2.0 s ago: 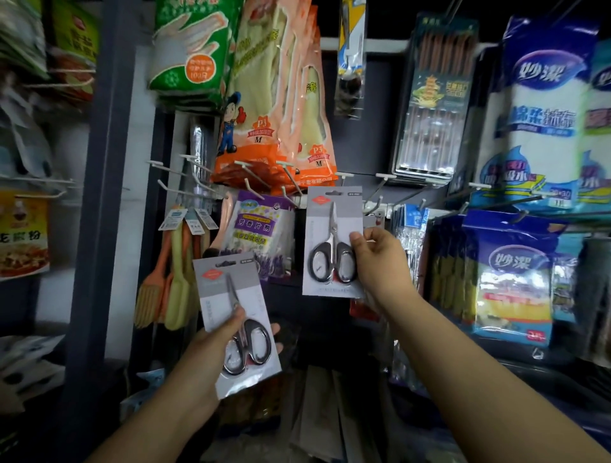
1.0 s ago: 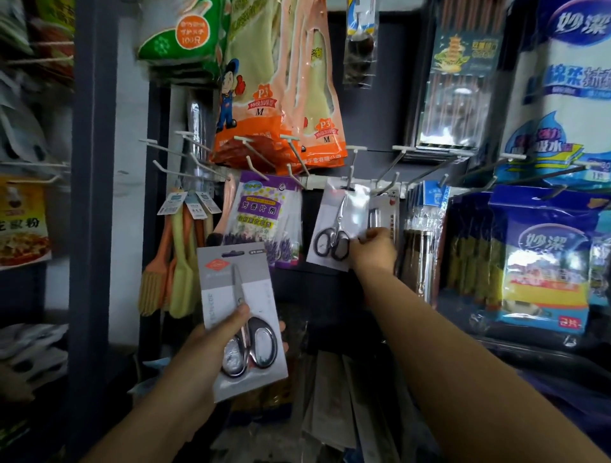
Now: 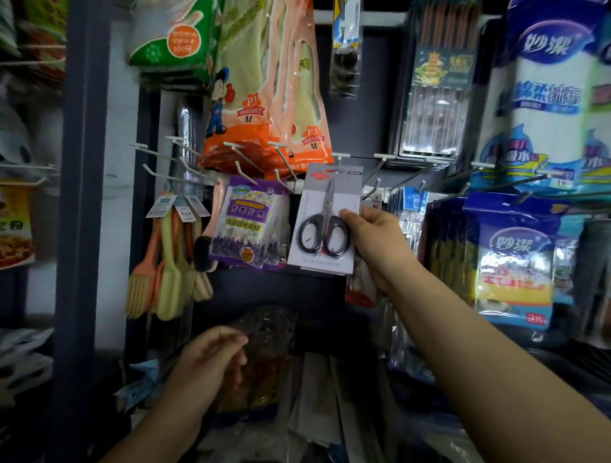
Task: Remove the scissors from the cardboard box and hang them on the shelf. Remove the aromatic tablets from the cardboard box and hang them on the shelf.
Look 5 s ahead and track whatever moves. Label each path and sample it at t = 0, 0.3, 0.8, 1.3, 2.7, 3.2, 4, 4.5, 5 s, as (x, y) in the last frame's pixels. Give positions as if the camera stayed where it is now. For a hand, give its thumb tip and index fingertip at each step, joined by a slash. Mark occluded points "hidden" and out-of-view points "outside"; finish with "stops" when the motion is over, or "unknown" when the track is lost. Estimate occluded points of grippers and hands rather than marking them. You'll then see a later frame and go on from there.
left hand: (240, 340)/(247, 349) (235, 344)/(243, 353) (238, 353)/(247, 362) (247, 361)/(256, 367) unknown
right hand: (342, 211)/(336, 224) (339, 216)/(334, 228) (344, 226)/(346, 231) (366, 309)/(372, 288) unknown

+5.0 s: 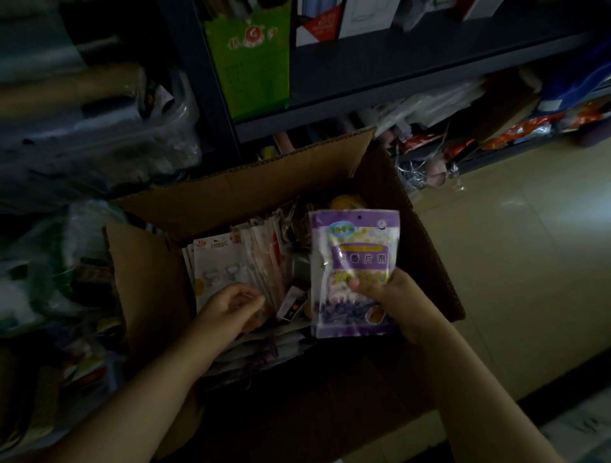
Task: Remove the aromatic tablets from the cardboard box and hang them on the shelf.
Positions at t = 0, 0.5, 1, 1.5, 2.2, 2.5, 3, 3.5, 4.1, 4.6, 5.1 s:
purple aromatic tablet packet: (354, 273) (180, 281) hidden hidden hidden hidden hidden hidden hidden hidden hidden
left hand: (262, 296)/(264, 297) (161, 303)/(178, 246) unknown
right hand: (347, 283)/(350, 272) (190, 300)/(200, 264) unknown

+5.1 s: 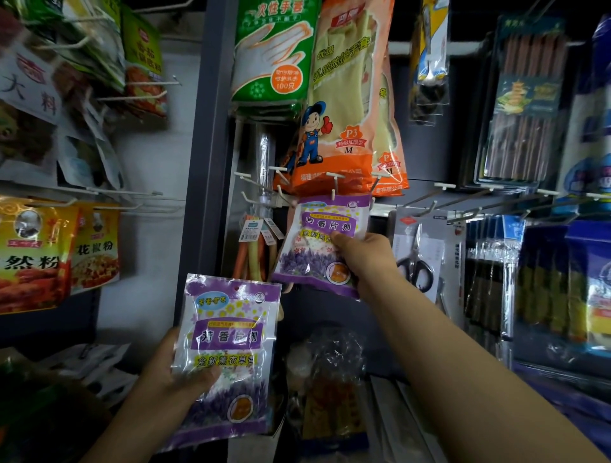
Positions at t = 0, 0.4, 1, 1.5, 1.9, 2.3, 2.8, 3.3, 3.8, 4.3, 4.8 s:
purple aromatic tablet packet: (323, 244) (331, 246) (331, 288) (331, 288) (331, 288) (331, 288) (331, 288) (331, 288) hidden hidden hidden
purple aromatic tablet packet: (226, 358) (220, 360) (258, 353) (326, 298) (325, 237) (324, 234) (322, 237) (325, 235) (321, 239) (326, 237) (331, 234)
left hand: (224, 365)/(215, 331) (223, 366)/(210, 332) (254, 367)/(242, 329) (231, 340)/(229, 322) (223, 339)/(222, 318) (217, 343)/(217, 323) (217, 343)/(218, 322) (217, 345)/(217, 324) (215, 348)/(218, 324) (216, 348)/(216, 326) (216, 351)/(219, 329)
right hand: (328, 232)/(334, 241) (335, 242)/(337, 250) (296, 327)/(311, 320) (335, 289)/(339, 284) (334, 224)/(338, 228) (334, 221)/(340, 226) (330, 225)/(338, 231) (337, 222)/(343, 227) (331, 224)/(338, 230) (344, 224)/(345, 201) (345, 227)/(338, 196)

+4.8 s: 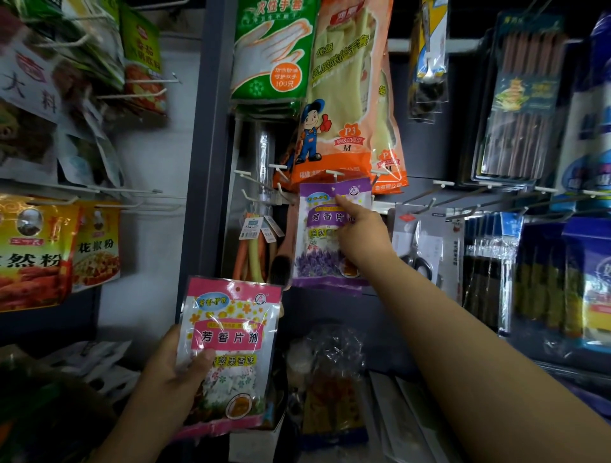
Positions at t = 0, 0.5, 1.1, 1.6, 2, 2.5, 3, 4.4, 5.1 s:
purple aromatic tablet packet: (330, 232) (332, 238) (330, 234) (333, 237) (336, 212) hidden hidden hidden hidden
purple aromatic tablet packet: hidden hidden hidden hidden (313, 248) (324, 246) (321, 236) (323, 277) (323, 277)
pink aromatic tablet packet: (227, 355) (220, 359) (229, 360) (229, 361) (282, 342) (269, 325) (234, 340) (269, 343) (319, 235)
left hand: (217, 348)/(220, 326) (214, 349)/(213, 328) (220, 350)/(222, 327) (220, 353)/(219, 335) (279, 330)/(276, 320) (256, 316)/(259, 309) (224, 332)/(226, 321) (257, 335)/(261, 329) (217, 320)/(222, 314)
right hand: (345, 224)/(338, 194) (337, 225)/(338, 198) (317, 216)/(338, 184) (339, 217)/(339, 194) (317, 276)/(337, 221) (331, 205)/(337, 211) (338, 187)/(341, 194) (305, 294)/(309, 295) (328, 209)/(332, 215)

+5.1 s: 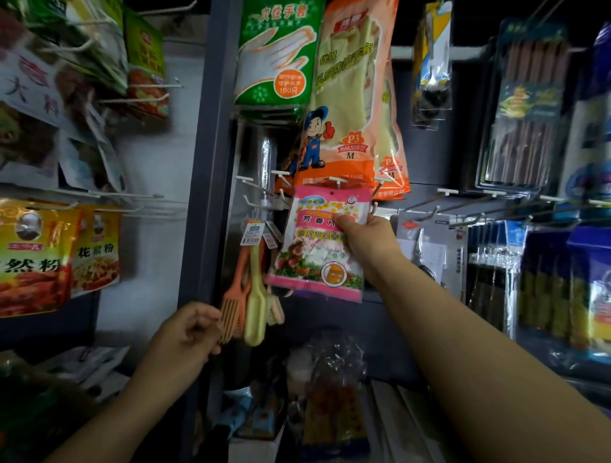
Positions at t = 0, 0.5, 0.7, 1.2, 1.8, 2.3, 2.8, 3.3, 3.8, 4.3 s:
pink aromatic tablet packet: (322, 242) (324, 239) (323, 239) (325, 248) (327, 245) (326, 250) (316, 248) (325, 264) hidden hidden
left hand: (217, 327)/(223, 322) (223, 329)/(229, 326) (225, 328)/(230, 323) (225, 326)/(227, 314) (227, 318)/(232, 313) (220, 300)/(229, 299) (219, 300)/(229, 297) (242, 340)/(253, 338) outside unknown
right hand: (331, 216)/(335, 222) (335, 216)/(344, 224) (335, 217)/(345, 224) (335, 214)/(340, 215) (339, 197)/(344, 206) (341, 204)/(347, 209) (344, 225)/(357, 239) (404, 345)/(405, 337) unknown

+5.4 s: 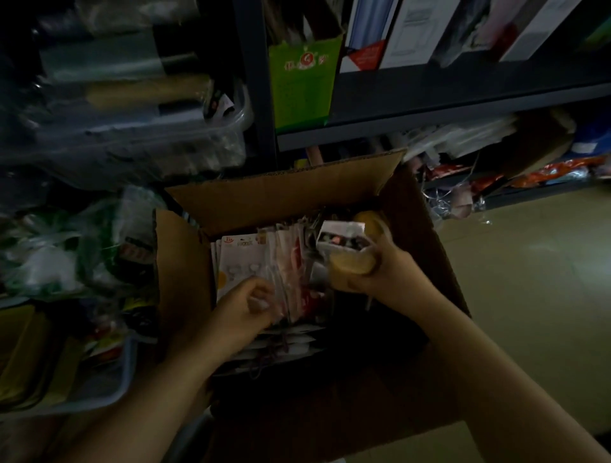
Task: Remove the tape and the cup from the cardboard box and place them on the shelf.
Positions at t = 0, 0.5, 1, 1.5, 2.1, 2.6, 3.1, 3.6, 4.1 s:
wrapped dark blue cup with tan lid: (351, 267) (309, 267) (246, 297) (203, 301) (21, 277) outside outside (3, 177) (118, 90)
wrapped white cup with silver lid: (356, 281) (356, 281) (347, 289) (346, 279) (209, 213) (75, 73) (93, 58) outside hidden
left hand: (281, 305)/(280, 290) (321, 289)/(311, 252) (264, 309)/(251, 285) (202, 302)/(209, 278) (1, 266)/outside outside outside outside outside
right hand: (339, 277)/(354, 248) (339, 200)/(332, 206) (333, 299)/(343, 260) (316, 263)/(348, 233) (154, 205)/(207, 141) (55, 101)/(40, 31) (131, 72)/(112, 42) outside (117, 128)/(83, 27)

